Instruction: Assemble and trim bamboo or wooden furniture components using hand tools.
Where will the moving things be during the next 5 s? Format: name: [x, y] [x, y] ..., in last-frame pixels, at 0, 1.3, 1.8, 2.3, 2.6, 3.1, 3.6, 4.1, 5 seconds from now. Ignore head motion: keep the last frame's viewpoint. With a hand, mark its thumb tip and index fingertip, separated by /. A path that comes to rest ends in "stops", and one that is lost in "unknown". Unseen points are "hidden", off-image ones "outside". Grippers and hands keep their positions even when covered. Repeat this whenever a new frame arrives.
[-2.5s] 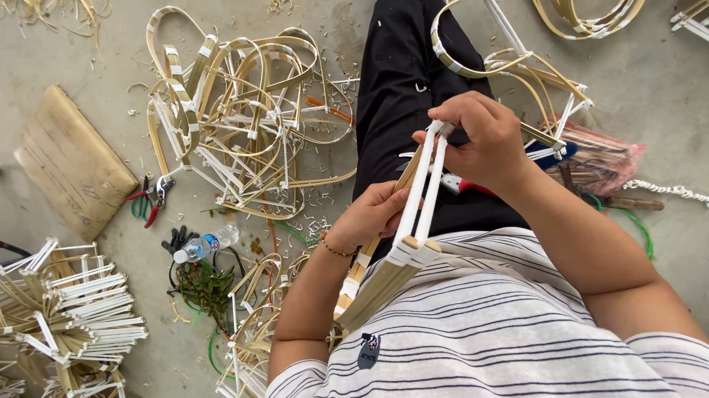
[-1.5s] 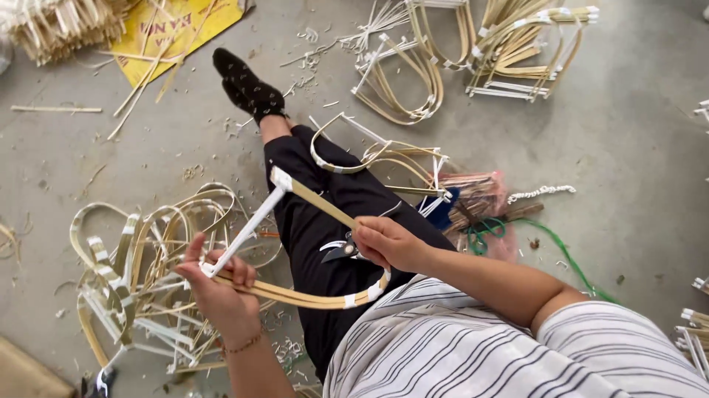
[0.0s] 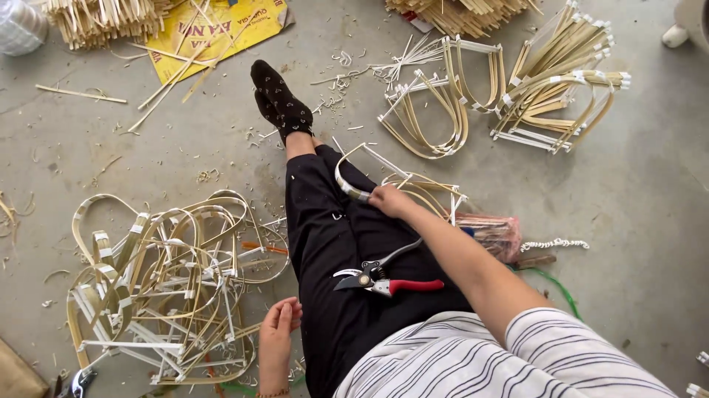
U-shaped bamboo frame with white crossbars: [374, 177] [374, 259] [353, 283] [305, 304] [322, 326] [299, 345] [296, 366] [294, 363] [315, 375]
pruning shears with red and gray handles: [379, 279] [379, 279] [379, 279] [379, 279] [379, 279] [379, 279] [379, 279] [379, 279] [423, 276]
left hand: [287, 305]/[297, 300] [321, 287]/[311, 268] [292, 274]/[293, 257] [228, 285]/[211, 265] [295, 297]/[286, 278] [326, 311]/[314, 281] [356, 339]/[351, 332] [355, 327]/[342, 325] [335, 284]/[339, 261]
right hand: [370, 198]/[374, 197] [449, 243]/[438, 254] [430, 309]/[423, 306] [398, 252]/[387, 239] [335, 281]/[324, 263] [356, 265]/[353, 265] [375, 316]/[395, 322] [364, 312]/[381, 315] [436, 320]/[408, 280]

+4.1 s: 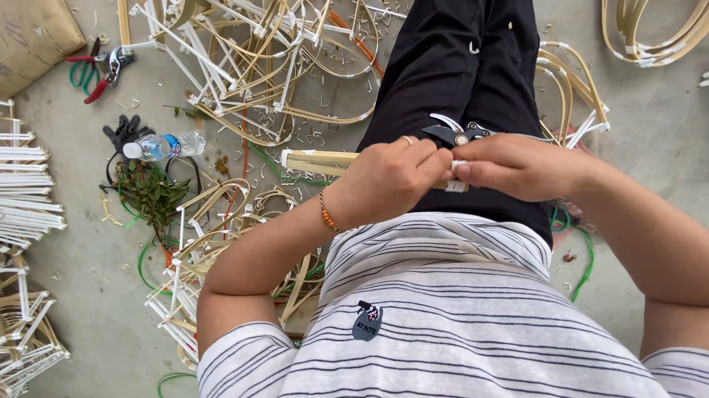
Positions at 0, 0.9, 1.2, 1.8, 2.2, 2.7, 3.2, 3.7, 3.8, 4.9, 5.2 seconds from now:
U-shaped bamboo frame with white crossbars: [371, 169] [374, 192] [401, 226] [402, 200] [386, 181] [395, 179] [374, 169] [374, 166] [391, 168] [424, 177] [403, 121]
pruning shears with red and gray handles: [465, 136] [525, 175] [517, 177] [494, 175] [485, 167] [520, 167] [491, 155] [480, 144] [505, 152] [524, 160] [573, 127]
left hand: [450, 176]/[437, 165] [446, 120]/[467, 97] [463, 129]/[481, 124] [451, 143]/[465, 144] [440, 148]/[454, 138] [472, 132]/[478, 132] [437, 127]/[446, 130] [434, 129]/[442, 130] [452, 127]/[458, 129] [486, 128]/[491, 134] [425, 60]/[432, 40]
right hand: [459, 168]/[465, 183] [505, 221]/[498, 170] [504, 226]/[510, 158] [495, 217]/[491, 175] [486, 206]/[485, 173] [509, 201]/[509, 169] [498, 196]/[491, 174] [494, 190]/[488, 175] [516, 196]/[508, 170] [526, 192]/[530, 182] [549, 164]/[545, 151]

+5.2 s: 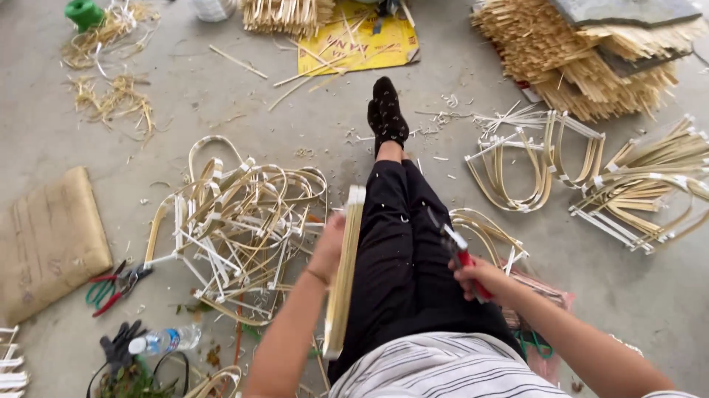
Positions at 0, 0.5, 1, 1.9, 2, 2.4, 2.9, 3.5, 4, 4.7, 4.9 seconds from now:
U-shaped bamboo frame with white crossbars: [346, 271] [369, 268] [351, 268] [361, 281] [360, 284] [362, 276] [362, 282] [366, 252] [370, 295] [378, 331] [376, 331]
pruning shears with red and gray handles: [458, 249] [461, 235] [452, 239] [400, 278] [394, 282] [371, 276] stops
left hand: [349, 229]/[350, 218] [319, 208]/[316, 191] [300, 220]/[295, 198] [335, 235]/[328, 214] [334, 234]/[325, 215] [339, 232]/[331, 210] [340, 237]/[336, 214] [322, 244]/[309, 213] [389, 236]/[396, 229] [380, 252]/[386, 242] [382, 254]/[389, 245]
right hand: [455, 276]/[450, 269] [447, 252]/[443, 249] [443, 262]/[441, 253] [407, 306]/[412, 288] [408, 306]/[408, 288] [377, 352]/[367, 340] [359, 384]/[339, 372] [393, 263]/[387, 249] [371, 279]/[363, 277] [383, 244]/[395, 223] [385, 245]/[398, 227]

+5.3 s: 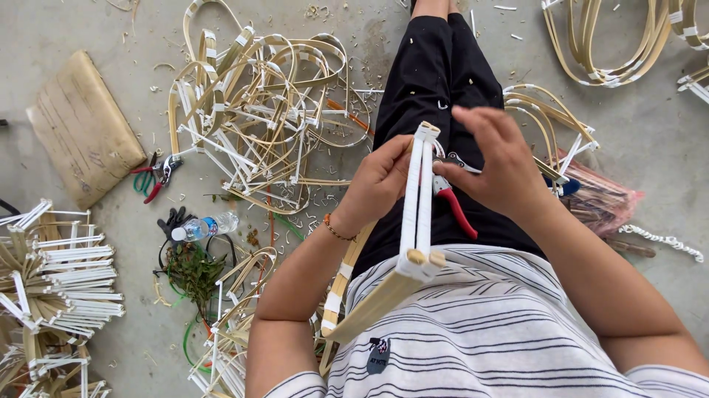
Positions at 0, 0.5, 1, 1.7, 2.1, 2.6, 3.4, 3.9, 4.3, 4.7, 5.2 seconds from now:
U-shaped bamboo frame with white crossbars: [388, 243] [356, 226] [389, 273] [401, 279] [394, 256] [354, 151] [516, 116] [460, 128] [403, 118] [217, 76] [217, 76]
pruning shears with red and gray handles: [446, 182] [461, 168] [491, 203] [476, 210] [459, 196] [440, 207] [439, 201] stops
left hand: [415, 156]/[430, 149] [384, 159]/[396, 159] [408, 180]/[426, 169] [414, 187]/[426, 184] [405, 177]/[415, 179] [281, 100]/[290, 80] [385, 163]/[379, 132] [384, 161]/[390, 138] [362, 169]/[369, 152] [295, 148]/[310, 149] unknown
right hand: [439, 168]/[459, 111] [484, 192]/[485, 154] [494, 254]/[473, 216] [483, 245]/[467, 196] [465, 219]/[458, 192] [461, 226]/[446, 182] [534, 132]/[523, 110] [451, 209]/[462, 163] [441, 184]/[442, 131] [523, 165]/[534, 142] [546, 188]/[547, 185]

